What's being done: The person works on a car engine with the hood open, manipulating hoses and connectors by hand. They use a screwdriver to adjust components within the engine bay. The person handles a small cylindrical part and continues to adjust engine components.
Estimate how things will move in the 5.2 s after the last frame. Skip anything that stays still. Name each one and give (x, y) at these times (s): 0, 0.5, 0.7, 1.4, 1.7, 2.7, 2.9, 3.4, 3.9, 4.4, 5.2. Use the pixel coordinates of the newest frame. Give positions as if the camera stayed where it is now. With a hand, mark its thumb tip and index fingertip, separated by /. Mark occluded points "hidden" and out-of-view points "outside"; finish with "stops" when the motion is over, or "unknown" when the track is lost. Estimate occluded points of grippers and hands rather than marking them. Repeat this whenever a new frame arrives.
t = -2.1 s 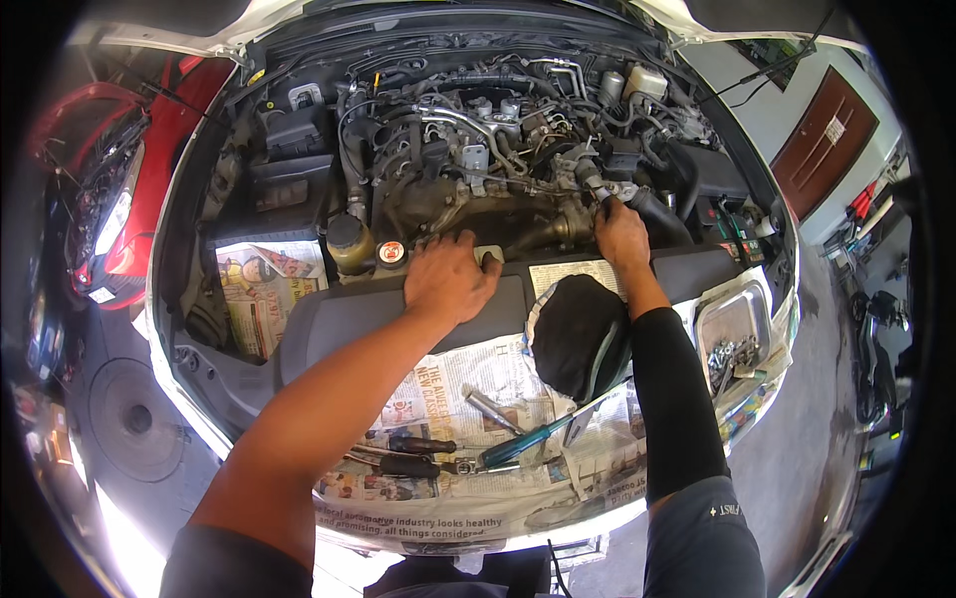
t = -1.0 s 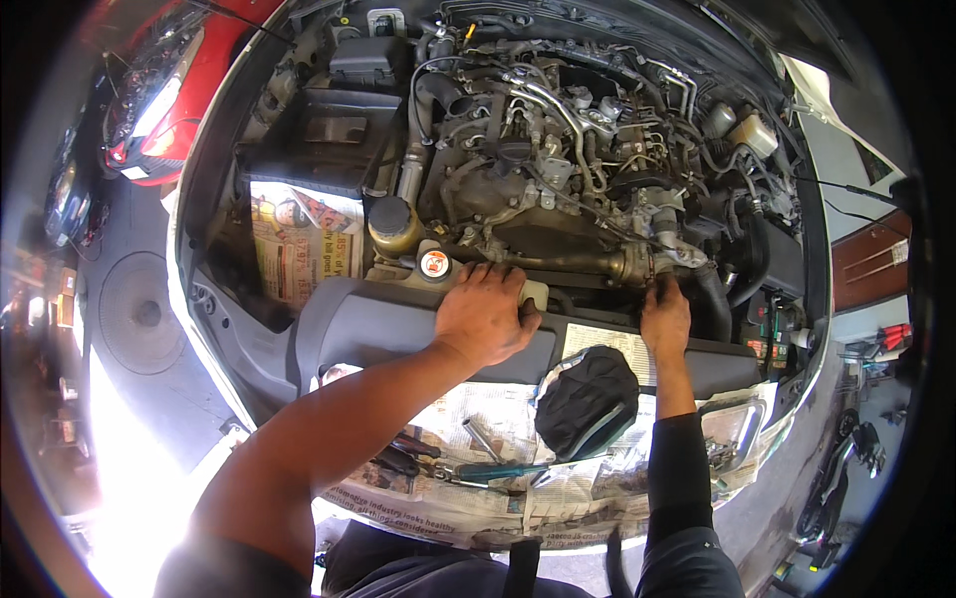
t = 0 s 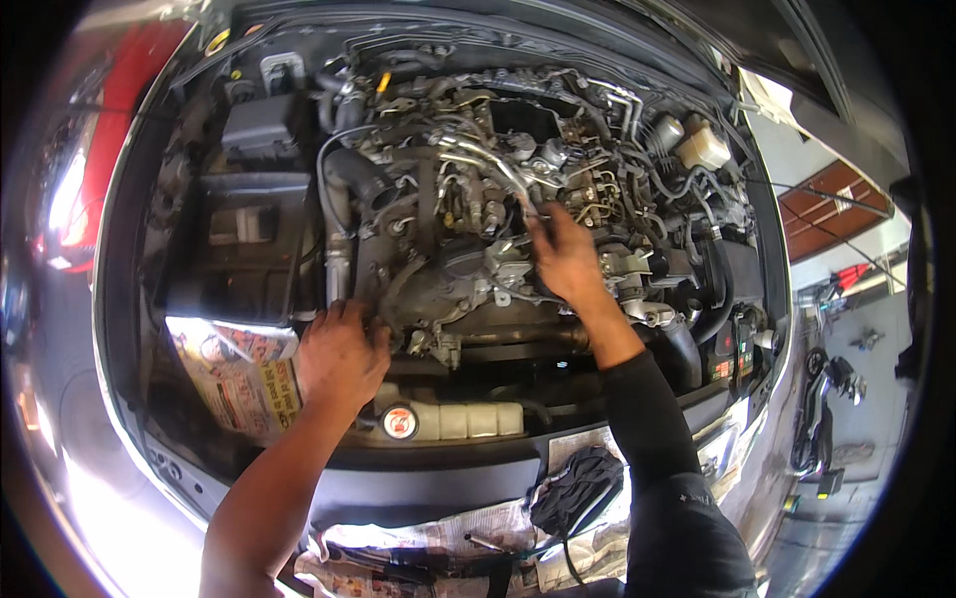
small metal hand tool: (532, 218) (481, 184) (475, 186) (483, 188) (477, 185) (464, 183) stops
left hand: (373, 327)/(361, 313) (358, 327)/(350, 325) (355, 329)/(346, 325) (370, 327)/(358, 321) (371, 324)/(360, 324) (370, 327)/(360, 325) (368, 327)/(361, 325) (367, 329)/(361, 325) (369, 329)/(361, 325) (371, 330)/(361, 322) (443, 184)/(443, 168)
right hand: (531, 222)/(540, 214) (485, 197)/(490, 191) (478, 203)/(482, 193) (485, 199)/(493, 195) (482, 192)/(492, 188) (460, 190)/(469, 185) stops

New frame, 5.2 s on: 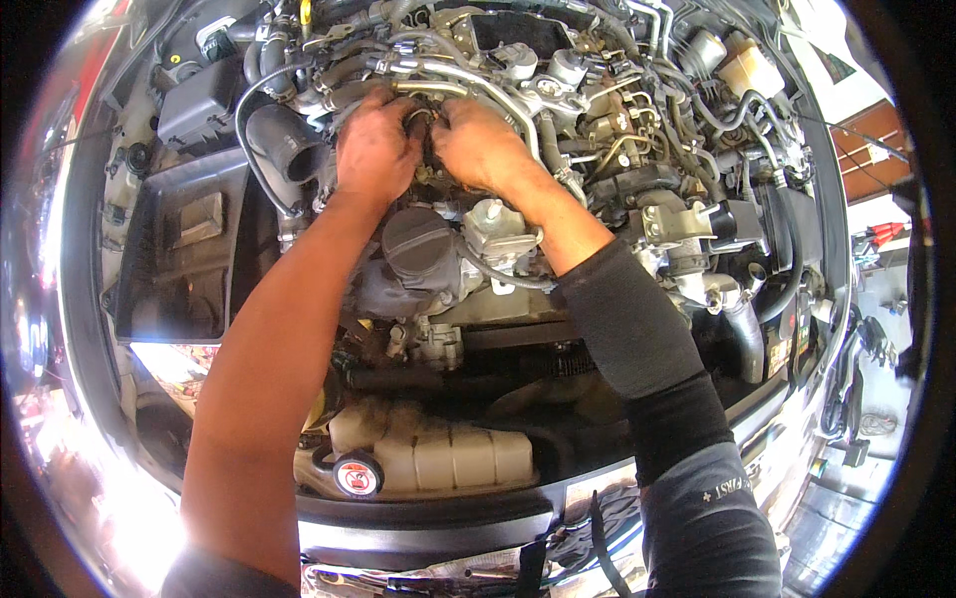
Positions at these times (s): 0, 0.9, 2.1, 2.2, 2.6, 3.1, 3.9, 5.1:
left hand: (416, 127)/(412, 106) (421, 123)/(414, 107) (422, 120)/(414, 108) (424, 122)/(415, 108) (423, 123)/(415, 109) (422, 121)/(415, 100) (422, 123)/(421, 102) (407, 103)/(440, 94)

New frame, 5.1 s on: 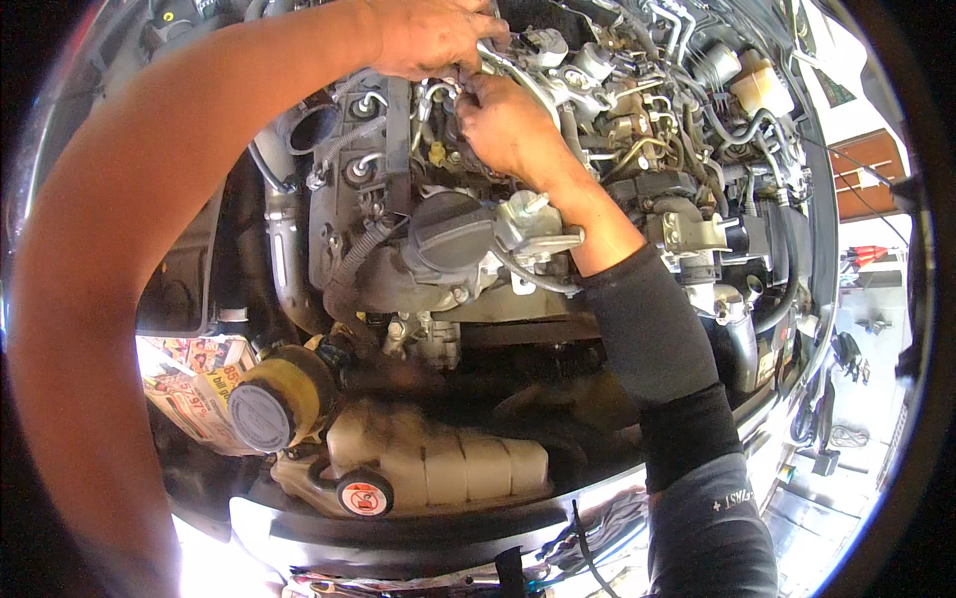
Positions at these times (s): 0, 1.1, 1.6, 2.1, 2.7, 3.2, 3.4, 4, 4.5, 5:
small metal hand tool: (466, 93) (468, 90) (464, 94) (464, 94) (463, 96) (462, 92) (462, 92) (461, 92) (456, 96) (491, 108)
left hand: (420, 77)/(457, 72) (423, 76)/(460, 74) (420, 72)/(455, 67) (427, 76)/(467, 69) (419, 79)/(458, 74) (419, 73)/(456, 65) (421, 74)/(458, 68) (413, 73)/(456, 65) (431, 69)/(452, 70) (404, 90)/(442, 78)
right hand: (456, 106)/(467, 95) (460, 102)/(468, 99) (456, 100)/(463, 95) (454, 97)/(460, 90) (454, 105)/(460, 98) (456, 100)/(460, 95) (455, 104)/(460, 96) (451, 96)/(457, 98) (449, 111)/(458, 109) (493, 117)/(497, 121)

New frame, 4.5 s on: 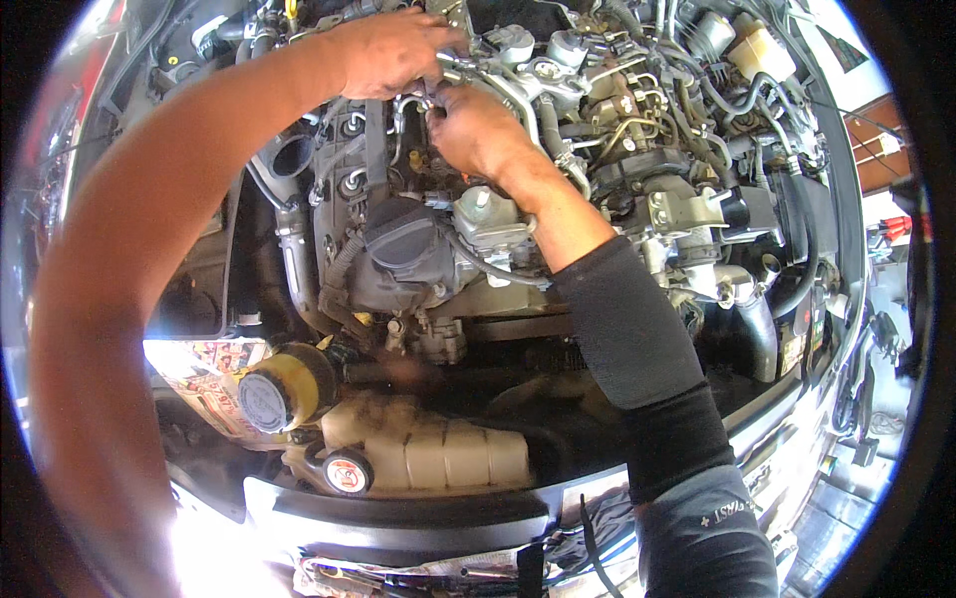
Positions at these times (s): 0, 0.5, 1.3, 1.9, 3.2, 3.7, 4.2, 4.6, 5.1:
small metal hand tool: (436, 105) (470, 111) (461, 111) (471, 117) (453, 94) stops
left hand: (409, 83)/(428, 80) (384, 106)/(417, 90) (310, 208)/(303, 193) (318, 393)/(301, 364) (340, 390)/(316, 362) (366, 292)/(361, 280) (448, 273)/(407, 270) (462, 292)/(415, 293) (485, 303)/(445, 307)
right hand: (428, 119)/(442, 116) (470, 120)/(480, 122) (461, 119)/(467, 120) (475, 125)/(482, 119) (460, 101)/(466, 84) (457, 103)/(467, 92) (449, 108)/(461, 99) (448, 106)/(460, 93) (455, 100)/(466, 89)

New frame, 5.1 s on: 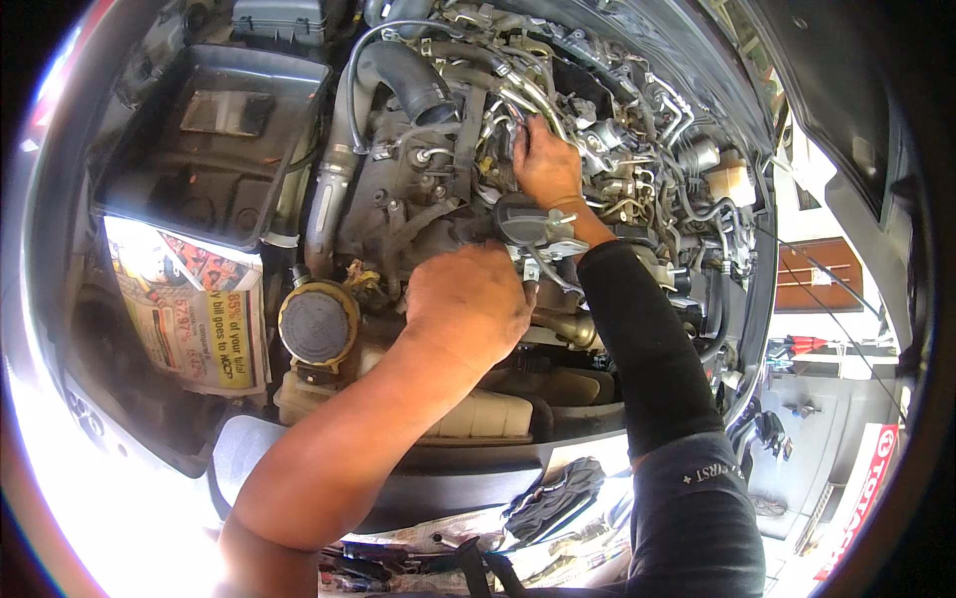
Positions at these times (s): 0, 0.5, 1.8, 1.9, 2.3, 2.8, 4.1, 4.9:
left hand: (532, 290)/(487, 286) (538, 294)/(498, 284) (516, 299)/(469, 282) (518, 299)/(469, 282) (518, 298)/(468, 282) (519, 302)/(474, 290) (518, 300)/(472, 293) (482, 114)/(470, 97)

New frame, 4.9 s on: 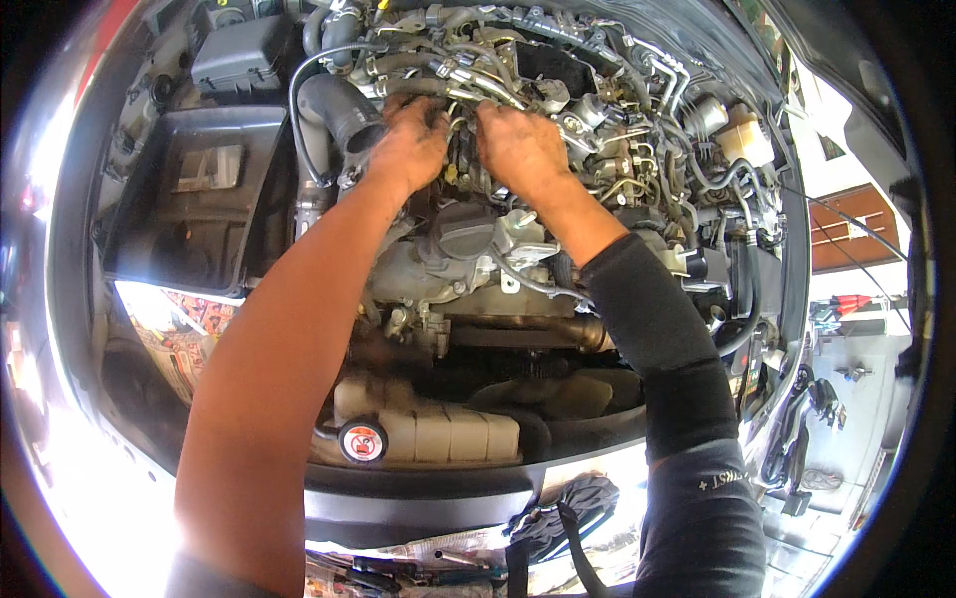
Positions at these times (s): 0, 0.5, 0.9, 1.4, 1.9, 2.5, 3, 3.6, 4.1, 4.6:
left hand: (443, 119)/(432, 104) (441, 119)/(427, 106) (431, 109)/(411, 111) (433, 108)/(405, 78) (439, 103)/(424, 63) (442, 106)/(443, 69) (442, 104)/(442, 85) (434, 103)/(417, 63) stops

